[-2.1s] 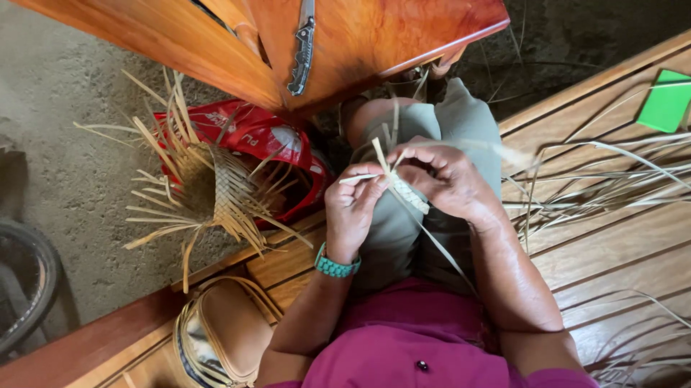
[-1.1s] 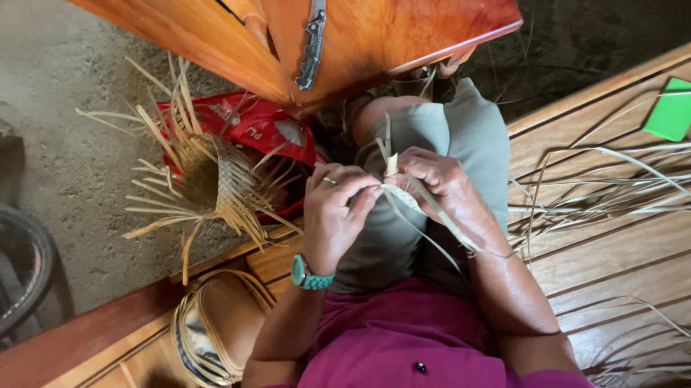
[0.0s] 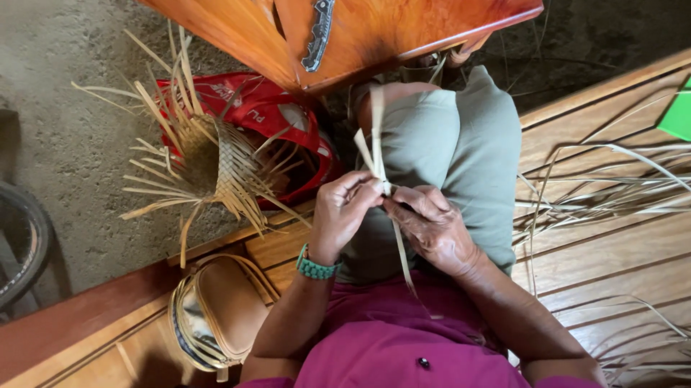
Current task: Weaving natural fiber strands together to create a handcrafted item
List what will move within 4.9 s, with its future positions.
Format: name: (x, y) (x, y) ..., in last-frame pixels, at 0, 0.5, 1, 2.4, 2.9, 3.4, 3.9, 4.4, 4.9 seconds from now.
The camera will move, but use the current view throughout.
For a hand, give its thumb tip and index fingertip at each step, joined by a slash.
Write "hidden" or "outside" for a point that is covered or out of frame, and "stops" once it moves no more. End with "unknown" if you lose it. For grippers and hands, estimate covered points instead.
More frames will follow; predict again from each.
narrow braid of pale fiber strands: (388, 190) (387, 190) (387, 196) (381, 195) (373, 201) (373, 200) (367, 196) (371, 201) (387, 204)
left hand: (378, 185)/(379, 179) (379, 183)/(378, 177) (384, 193)/(384, 194) (377, 191)/(379, 185) (375, 204)/(374, 202) (364, 199)/(366, 190) (360, 198)/(368, 191) (365, 198)/(371, 190) (377, 202)/(379, 192)
right hand: (391, 211)/(382, 203) (409, 216)/(395, 211) (387, 188)/(383, 184) (383, 193)/(385, 187) (386, 200)/(369, 191) (387, 202)/(379, 179) (375, 223)/(361, 206) (380, 204)/(377, 194) (390, 196)/(387, 193)

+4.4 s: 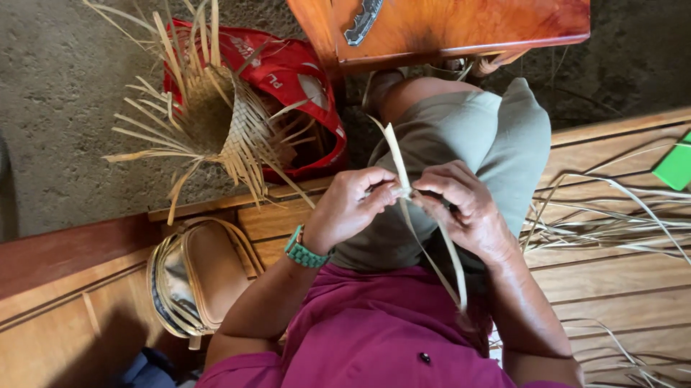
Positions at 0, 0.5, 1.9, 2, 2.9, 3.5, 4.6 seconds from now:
narrow braid of pale fiber strands: (405, 193) (427, 198) (426, 196) (428, 192) (455, 152) (416, 153) (457, 162)
left hand: (396, 190)/(400, 183) (416, 194)/(420, 185) (413, 188)/(419, 187) (413, 185)/(418, 180) (445, 174)/(449, 143) (410, 145)/(409, 138) (448, 152)/(448, 151)
right hand: (418, 197)/(416, 187) (434, 189)/(431, 186) (428, 185)/(431, 186) (427, 180)/(435, 188) (467, 174)/(464, 144) (422, 157)/(425, 142) (539, 138)/(562, 116)

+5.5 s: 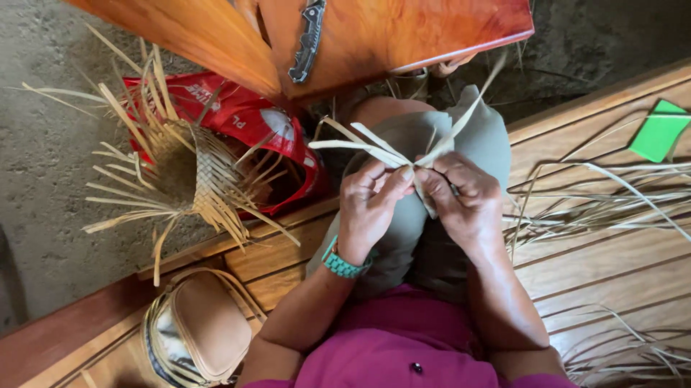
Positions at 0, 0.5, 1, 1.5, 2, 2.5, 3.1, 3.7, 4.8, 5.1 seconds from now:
narrow braid of pale fiber strands: (418, 181) (421, 186) (414, 187) (414, 186) (410, 185) (412, 189) (407, 192) (407, 188) stops
left hand: (408, 173)/(408, 171) (412, 188)/(409, 178) (403, 179)/(401, 175) (399, 184)/(395, 169) (395, 184)/(396, 169) (400, 183)/(393, 165) (392, 178)/(393, 169) (391, 185)/(389, 163) (381, 171)/(381, 165) (406, 195)/(395, 179)
right hand: (412, 170)/(420, 179) (424, 169)/(427, 171) (413, 183)/(424, 168) (414, 174)/(414, 164) (414, 180)/(405, 166) (412, 177)/(405, 178) (408, 176)/(400, 176) (407, 169)/(404, 163) (408, 171)/(410, 165) (412, 171)/(413, 167)

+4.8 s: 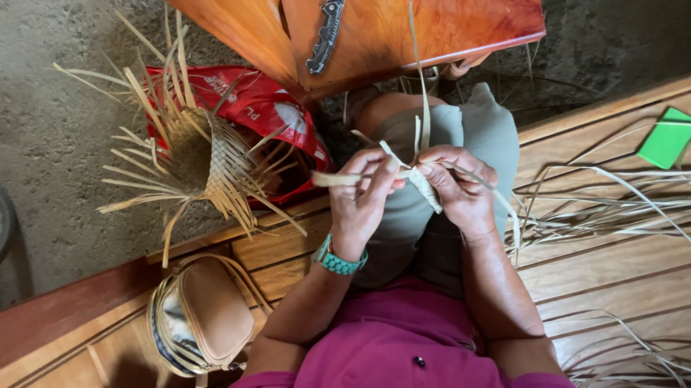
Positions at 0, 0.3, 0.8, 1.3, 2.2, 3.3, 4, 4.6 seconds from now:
narrow braid of pale fiber strands: (419, 181) (424, 179) (429, 176) (430, 171) (439, 170) (459, 159) (470, 154) (460, 159)
left hand: (394, 162)/(395, 156) (418, 187)/(408, 171) (420, 165)/(420, 163) (424, 160)/(427, 163) (428, 156)/(434, 165) (462, 159)/(464, 153) (469, 157)/(473, 133) (463, 156)/(465, 141)
right hand: (421, 163)/(424, 157) (425, 163)/(426, 159) (477, 141)/(469, 146) (434, 162)/(439, 162) (448, 157)/(446, 167) (488, 141)/(475, 150) (476, 154)/(481, 141) (467, 159)/(472, 152)

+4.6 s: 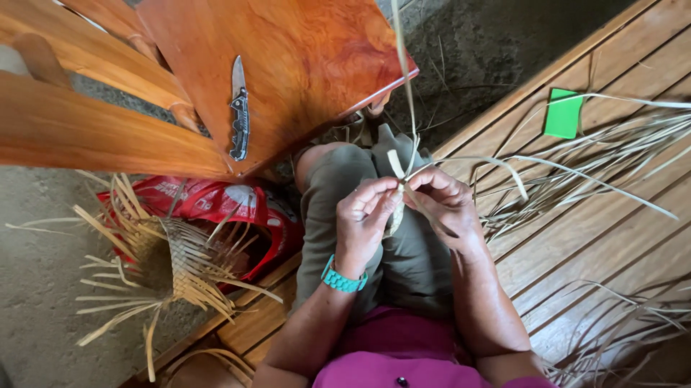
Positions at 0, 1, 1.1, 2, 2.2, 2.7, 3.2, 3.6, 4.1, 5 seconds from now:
narrow braid of pale fiber strands: (399, 198) (381, 196) (380, 198) (373, 197) (369, 200) (370, 199) (370, 199) (369, 200) (371, 200) (365, 206)
left hand: (401, 196)/(398, 182) (371, 183)/(375, 180) (370, 185)/(376, 179) (346, 185)/(350, 191) (355, 197)/(355, 186) (361, 192)/(361, 188) (363, 196)/(360, 187) (350, 184)/(359, 195) (362, 195)/(362, 190) (352, 190)/(355, 188)
right hand: (407, 196)/(408, 189) (378, 190)/(380, 189) (377, 190)/(379, 190) (371, 192)/(369, 194) (369, 190)/(368, 197) (370, 189)/(369, 201) (369, 188)/(369, 200) (373, 187)/(369, 193) (375, 189)/(371, 194) (367, 198)/(366, 193)

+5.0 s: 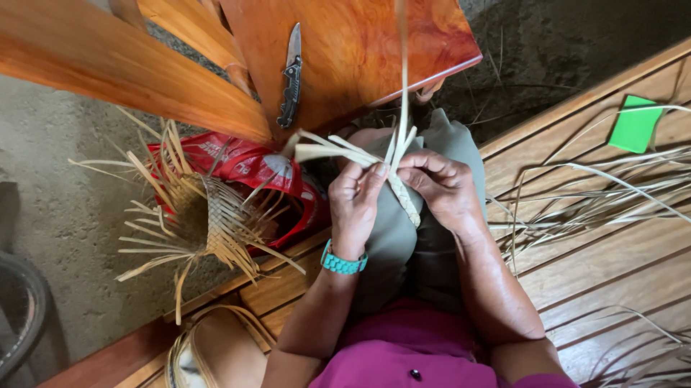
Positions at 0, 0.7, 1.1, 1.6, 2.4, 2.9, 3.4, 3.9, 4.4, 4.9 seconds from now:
right hand: (399, 177)/(399, 171) (397, 176)/(397, 172) (397, 174)/(397, 171) (390, 177)/(394, 169) (397, 166)/(394, 170) (390, 164)/(397, 160) (398, 162)/(401, 155) (391, 171)/(417, 147) (400, 175)/(406, 166) (381, 179)/(382, 171)

